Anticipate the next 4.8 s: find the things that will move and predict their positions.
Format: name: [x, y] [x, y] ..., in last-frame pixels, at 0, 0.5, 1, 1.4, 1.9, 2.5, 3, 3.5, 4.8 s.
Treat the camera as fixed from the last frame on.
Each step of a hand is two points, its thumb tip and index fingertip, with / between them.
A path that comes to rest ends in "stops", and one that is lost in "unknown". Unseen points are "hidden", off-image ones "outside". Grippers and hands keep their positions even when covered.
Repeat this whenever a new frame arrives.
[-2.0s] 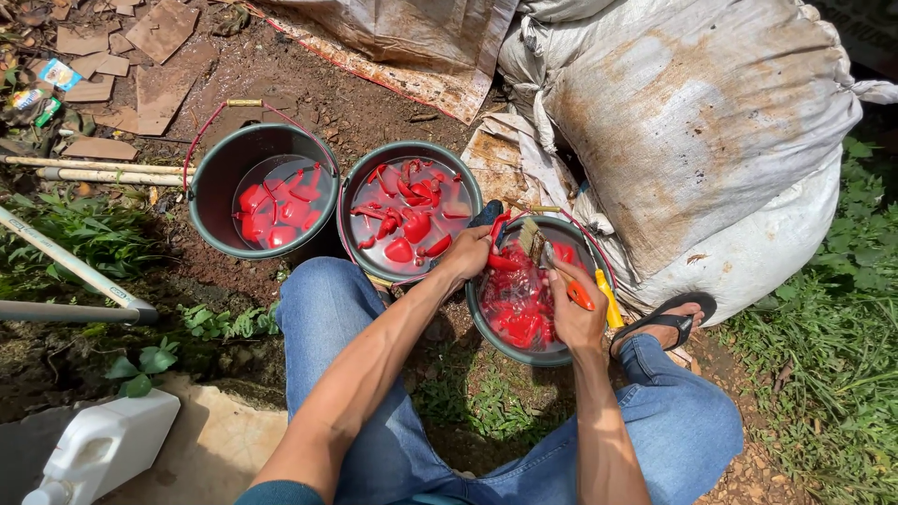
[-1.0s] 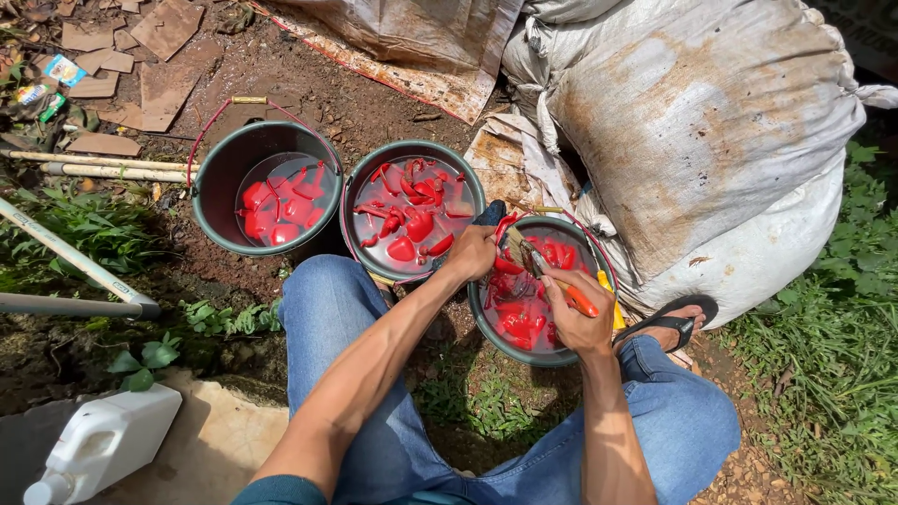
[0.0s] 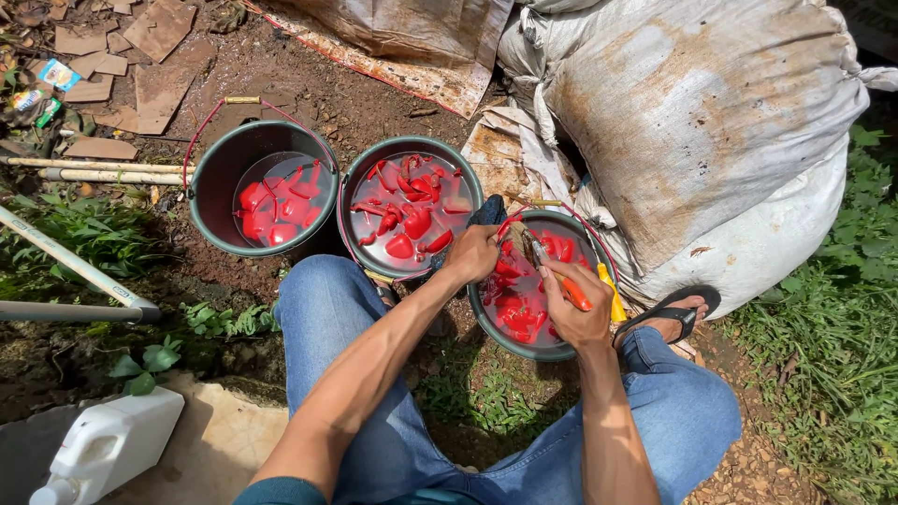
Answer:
paintbrush with orange handle: [550, 269] [550, 271] [548, 271] [550, 273] [548, 271] [550, 269] [525, 292] [549, 260] [578, 256]
red plastic scoop with curved handle: [502, 236] [502, 237] [503, 238] [502, 236] [501, 235] [503, 237] [488, 227] [497, 258] hidden
left hand: [493, 240]/[503, 235] [494, 241]/[502, 232] [497, 243]/[508, 235] [493, 239]/[504, 230] [493, 240]/[501, 232] [495, 240]/[504, 233] [483, 238]/[490, 234] [490, 251]/[494, 250] [481, 243]/[492, 218]
right hand: [543, 268]/[540, 263] [546, 271]/[541, 269] [542, 269]/[538, 267] [543, 268]/[539, 266] [542, 271]/[538, 268] [546, 265]/[541, 263] [526, 296]/[525, 293] [543, 266]/[540, 254] [587, 255]/[581, 253]

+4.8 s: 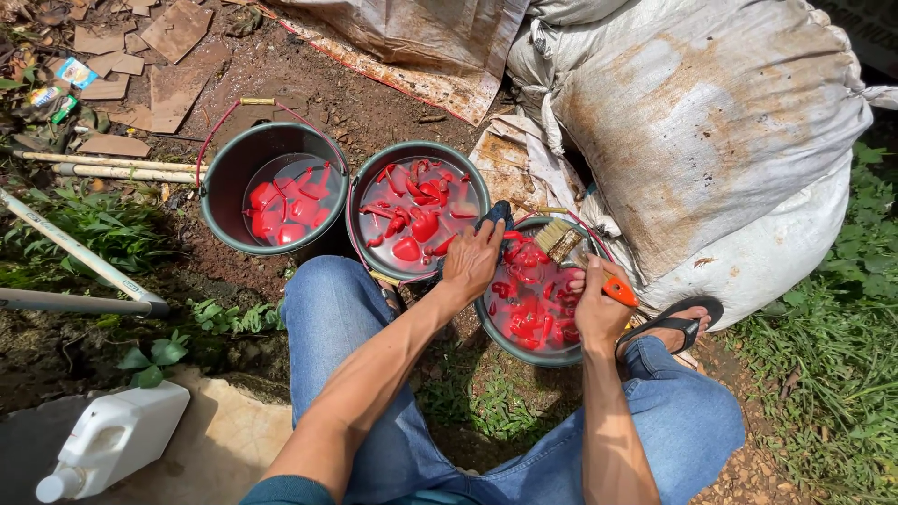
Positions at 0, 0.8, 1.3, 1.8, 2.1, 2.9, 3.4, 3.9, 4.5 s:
paintbrush with orange handle: [585, 262] [577, 279] [584, 269] [556, 268] [567, 269] [585, 269] [562, 270] [558, 294] [572, 290]
red plastic scoop with curved handle: hidden [487, 224] [489, 228] [503, 240] [506, 237] [504, 246] [521, 246] [519, 258] [500, 249]
left hand: [489, 247]/[499, 222] [488, 248]/[493, 241] [490, 254]/[491, 252] [498, 255]/[496, 258] [501, 253]/[496, 256] [489, 247]/[493, 232] [500, 256]/[508, 239] [506, 256]/[508, 247] [486, 269]/[484, 250]
right hand: [594, 261]/[588, 259] [581, 280]/[577, 277] [586, 274]/[581, 265] [551, 282]/[549, 273] [559, 281]/[558, 271] [591, 274]/[587, 265] [558, 269]/[554, 260] [551, 290]/[547, 282] [572, 289]/[568, 283]

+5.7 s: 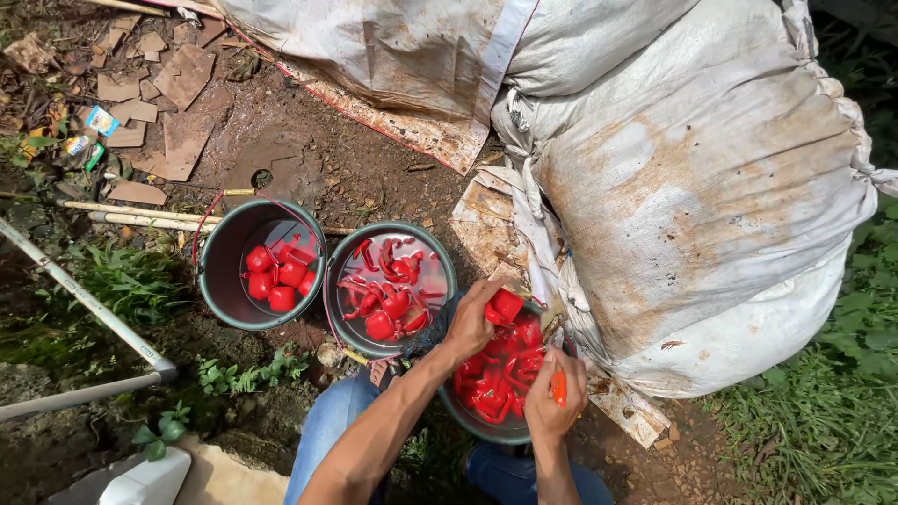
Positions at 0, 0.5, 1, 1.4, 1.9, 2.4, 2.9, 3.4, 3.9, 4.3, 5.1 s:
paintbrush with orange handle: [556, 356] [548, 383] [554, 371] [511, 363] [450, 413] [374, 410] [359, 377] [352, 390] [314, 391] [321, 362] [340, 332]
red plastic scoop with curved handle: [504, 304] [498, 325] [469, 331] [451, 325] [439, 324] [390, 307] [368, 285] [350, 294] [286, 295] [311, 282] [307, 270]
left hand: [480, 322]/[510, 277] [489, 346]/[498, 300] [460, 346]/[462, 303] [444, 335]/[447, 299] [419, 325]/[449, 303] [381, 324]/[399, 302] [356, 297]/[377, 280] [342, 319]/[359, 281] [274, 321]/[295, 276] [301, 298]/[310, 257] [296, 289]/[308, 242]
right hand: [550, 357]/[549, 349] [544, 396]/[538, 382] [557, 380]/[554, 369] [512, 376]/[507, 364] [454, 418]/[450, 403] [366, 411]/[367, 401] [356, 381]/[360, 364] [346, 391]/[346, 376] [305, 387]/[306, 375] [325, 369]/[317, 359] [341, 341]/[340, 328]

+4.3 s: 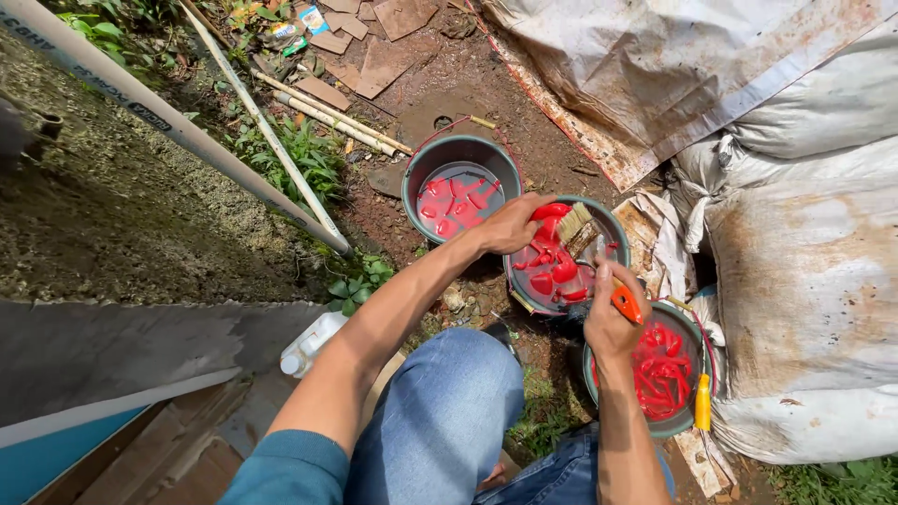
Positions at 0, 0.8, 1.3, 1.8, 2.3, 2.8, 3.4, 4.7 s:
paintbrush with orange handle: [600, 262] [602, 252] [580, 219] [541, 236] [502, 246] [525, 259] [500, 251] [501, 248]
red plastic scoop with curved handle: [550, 216] [547, 207] [530, 195] [518, 212] [486, 207] [481, 219] [475, 216] [488, 239]
left hand: [538, 224]/[557, 199] [533, 217]/[557, 188] [519, 209]/[537, 177] [504, 220]/[520, 195] [476, 219]/[492, 199] [466, 214]/[482, 209] [476, 213]/[476, 220] [475, 228]/[495, 213]
right hand: [603, 268]/[596, 259] [606, 257]/[598, 250] [585, 220]/[580, 215] [542, 238]/[539, 233] [498, 251]/[497, 243] [524, 262]/[524, 255] [498, 263]/[496, 254] [496, 255]/[495, 243]

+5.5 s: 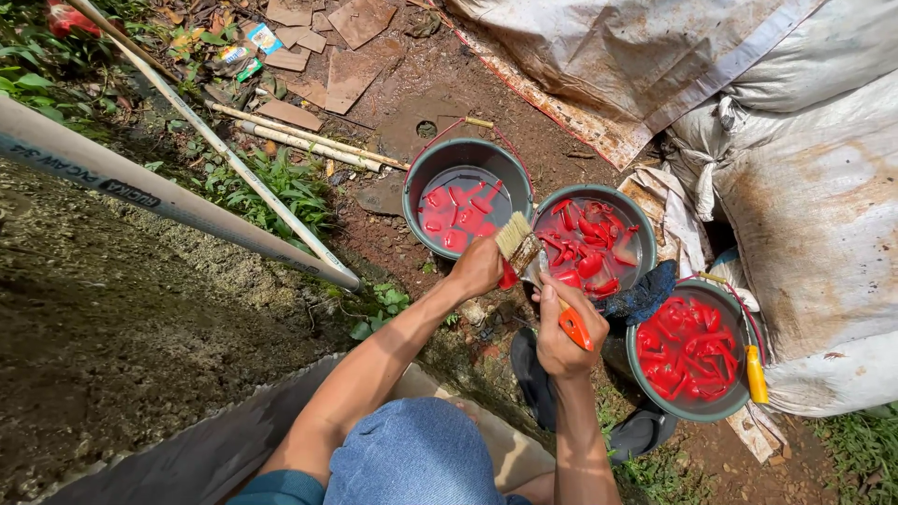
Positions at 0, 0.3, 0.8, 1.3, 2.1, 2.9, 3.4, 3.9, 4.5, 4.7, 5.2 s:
paintbrush with orange handle: [542, 278] [551, 280] [579, 281] [547, 286] [645, 316] [721, 376] [702, 366] [719, 382] [762, 395] [781, 394] [731, 280]
red plastic scoop with curved handle: [507, 275] [507, 266] [503, 258] [498, 241] [474, 233] hidden hidden hidden hidden hidden hidden
red plastic scoop with curved handle: hidden hidden hidden hidden hidden hidden hidden [660, 351] [695, 360] [697, 329] [584, 223]
left hand: [501, 250]/[517, 251] [499, 255]/[507, 259] [499, 243]/[517, 224] [487, 236]/[500, 233] [488, 256]/[492, 249] [604, 305]/[603, 307] [653, 334]/[655, 332] [648, 369]/[656, 354] [660, 354]/[688, 355] [679, 336]/[682, 329] [585, 249]/[570, 247]
right hand: [548, 285]/[541, 275] [552, 287]/[550, 273] [598, 286]/[588, 275] [561, 288]/[553, 282] [667, 316]/[656, 315] [735, 393]/[738, 392] [714, 375]/[709, 366] [744, 390]/[732, 384] [797, 414]/[785, 408] [818, 414]/[808, 415] [778, 285]/[751, 280]

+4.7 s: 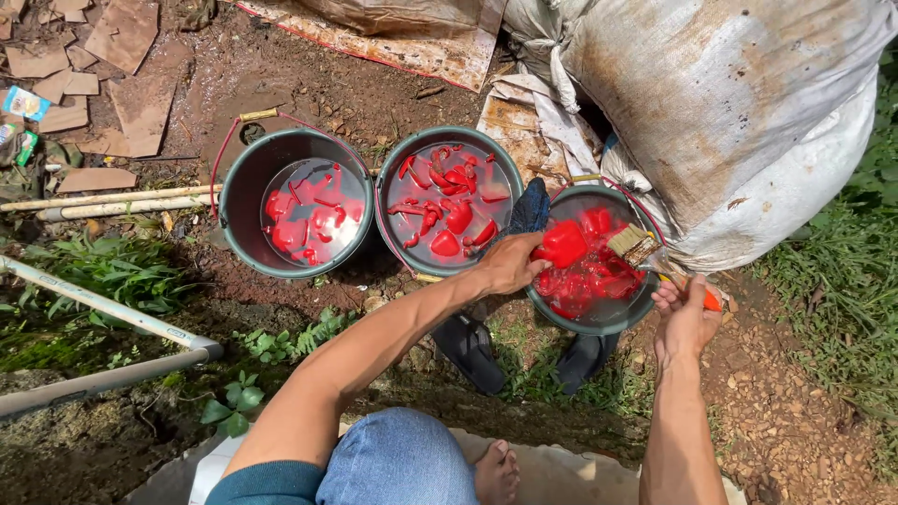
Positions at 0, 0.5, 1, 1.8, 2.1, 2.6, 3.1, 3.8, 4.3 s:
paintbrush with orange handle: [668, 271] [552, 193] [397, 224] [305, 258] [318, 236] [361, 246] [389, 268] [361, 300] [342, 287]
red plastic scoop with curved handle: [561, 245] [413, 184] [338, 200] [273, 200] [256, 198] [260, 222] [329, 226] [325, 266] [319, 243]
left hand: [545, 261]/[550, 250] [426, 210]/[413, 213] [354, 226]/[350, 217] [280, 231]/[288, 224] [253, 234]/[257, 239] [264, 247]/[274, 237] [309, 237]/[352, 256] [287, 279]/[339, 290] [299, 267]/[350, 268]
right hand: [703, 277]/[696, 281] [589, 183]/[571, 185] [403, 235]/[397, 213] [314, 268]/[297, 253] [328, 241]/[321, 227] [372, 249]/[368, 232] [399, 276]/[389, 266] [369, 311]/[355, 306] [353, 299]/[341, 292]

